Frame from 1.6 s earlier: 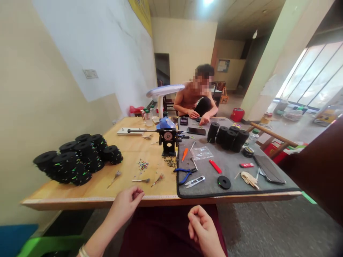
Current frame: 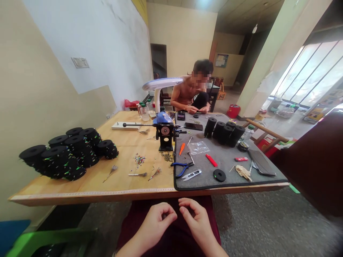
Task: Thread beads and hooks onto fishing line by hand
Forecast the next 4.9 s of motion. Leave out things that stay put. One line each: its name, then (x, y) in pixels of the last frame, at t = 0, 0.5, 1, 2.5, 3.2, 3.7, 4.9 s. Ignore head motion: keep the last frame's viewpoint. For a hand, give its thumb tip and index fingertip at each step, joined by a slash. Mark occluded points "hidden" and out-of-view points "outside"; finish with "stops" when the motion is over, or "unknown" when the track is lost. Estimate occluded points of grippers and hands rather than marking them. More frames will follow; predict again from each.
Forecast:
bundle of dark line stoppers with white stem: (139, 175) (139, 175) (139, 175) (159, 222) (161, 224) (161, 224) (153, 217)
right hand: (181, 208)/(179, 208) (170, 205)/(171, 207) (170, 198)/(173, 202) (163, 209)/(167, 216) (164, 208)/(168, 214) (164, 208)/(167, 214) (161, 218)/(165, 225)

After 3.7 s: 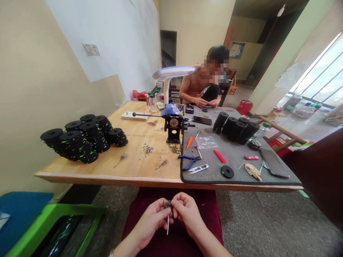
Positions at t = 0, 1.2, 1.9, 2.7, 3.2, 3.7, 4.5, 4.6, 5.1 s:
bundle of dark line stoppers with white stem: (168, 213) (161, 205) (162, 208) (160, 205) (153, 198) (157, 207) (159, 201) (159, 201) (162, 204)
left hand: (174, 208)/(172, 211) (171, 201)/(167, 205) (171, 205)/(169, 211) (170, 202)/(170, 204) (157, 193)/(159, 195) (168, 201)/(166, 205) (171, 196)/(169, 201) (171, 196)/(169, 202) (169, 200)/(172, 199)
right hand: (171, 198)/(174, 204) (168, 207)/(171, 213) (169, 201)/(173, 206) (171, 204)/(173, 208) (177, 208)/(179, 209) (175, 203)/(177, 209) (174, 205)/(173, 208) (171, 206)/(171, 201) (171, 200)/(175, 206)

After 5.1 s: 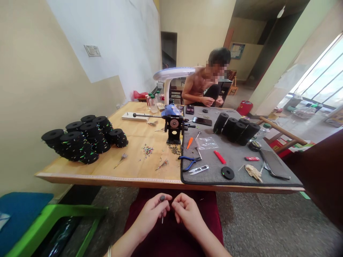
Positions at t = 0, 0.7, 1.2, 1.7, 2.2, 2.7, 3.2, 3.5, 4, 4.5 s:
bundle of dark line stoppers with white stem: (162, 205) (167, 213) (167, 212) (163, 207) (162, 205) (163, 204) (166, 206) (167, 206) (162, 206) (160, 198)
left hand: (170, 201)/(172, 200) (174, 205)/(171, 210) (173, 205)/(171, 209) (171, 201)/(168, 205) (170, 201)/(167, 205) (170, 202)/(168, 206) (172, 206)/(171, 210) (173, 206)/(173, 211) (173, 203)/(172, 207) (164, 195)/(167, 197)
right hand: (171, 201)/(175, 207) (171, 200)/(175, 207) (171, 200)/(175, 206) (171, 201)/(175, 209) (168, 205)/(172, 212) (170, 204)/(173, 211) (171, 200)/(174, 207) (175, 198)/(177, 204) (172, 202)/(173, 206) (171, 211)/(173, 212)

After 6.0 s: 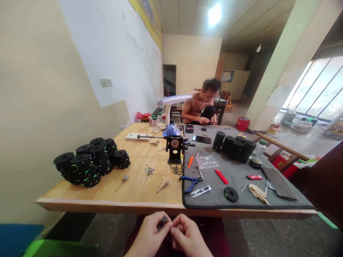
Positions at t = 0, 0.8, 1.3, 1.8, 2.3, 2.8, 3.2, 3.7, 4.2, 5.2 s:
bundle of dark line stoppers with white stem: (162, 223) hidden hidden (147, 185) stops
left hand: (174, 221)/(171, 231) (163, 176)/(165, 177) (172, 174)/(174, 175) (172, 204)/(171, 205) (167, 222)/(168, 221) (168, 222)/(168, 221) (168, 222)/(168, 221) (168, 222)/(169, 221) (169, 222)/(169, 221) (172, 223)/(173, 226)
right hand: (168, 226)/(173, 229) (184, 214)/(185, 222) (186, 216)/(186, 223) (181, 222)/(183, 230) (168, 229)/(173, 238) (167, 229)/(172, 238) (167, 229)/(172, 238) (168, 229)/(173, 238) (168, 228)/(173, 238) (171, 224)/(172, 233)

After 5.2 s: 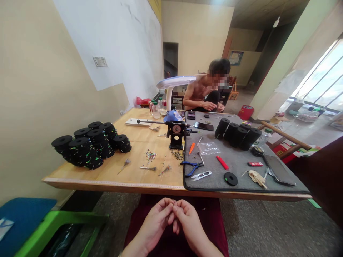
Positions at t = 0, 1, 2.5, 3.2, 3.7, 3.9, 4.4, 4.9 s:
bundle of dark line stoppers with white stem: (149, 168) (149, 168) (150, 167) (168, 218) (167, 216) (165, 217) (160, 212) (162, 213)
left hand: (174, 203)/(175, 206) (165, 190)/(161, 190) (149, 169)/(151, 171) (172, 211)/(170, 216) (174, 214)/(171, 215) (174, 212)/(171, 217) (170, 209)/(167, 213) (167, 211)/(168, 214)
right hand: (173, 204)/(174, 211) (185, 205)/(183, 210) (179, 201)/(182, 207) (172, 205)/(175, 212) (172, 205)/(175, 213) (172, 206)/(175, 214) (171, 211)/(175, 218) (171, 212)/(175, 219)

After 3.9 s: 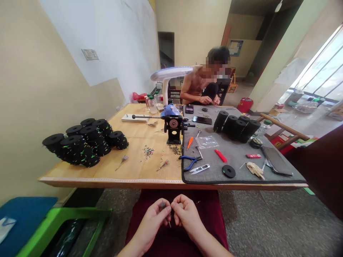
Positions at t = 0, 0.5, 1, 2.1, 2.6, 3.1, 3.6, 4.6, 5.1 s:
bundle of dark line stoppers with white stem: (165, 211) (158, 206) (161, 207) (166, 209) (164, 206) (166, 208) (168, 209) (162, 207) (156, 200)
left hand: (172, 206)/(170, 210) (168, 203)/(166, 207) (166, 205)/(167, 207) (171, 208)/(171, 211) (172, 204)/(172, 209) (174, 209)/(173, 213) (174, 210)/(174, 216) (173, 206)/(173, 210) (163, 197)/(165, 198)
right hand: (170, 200)/(174, 207) (169, 204)/(174, 211) (170, 205)/(174, 212) (173, 200)/(175, 205) (169, 204)/(173, 209) (176, 203)/(177, 205) (176, 201)/(178, 205) (172, 205)/(175, 208) (177, 213)/(180, 215)

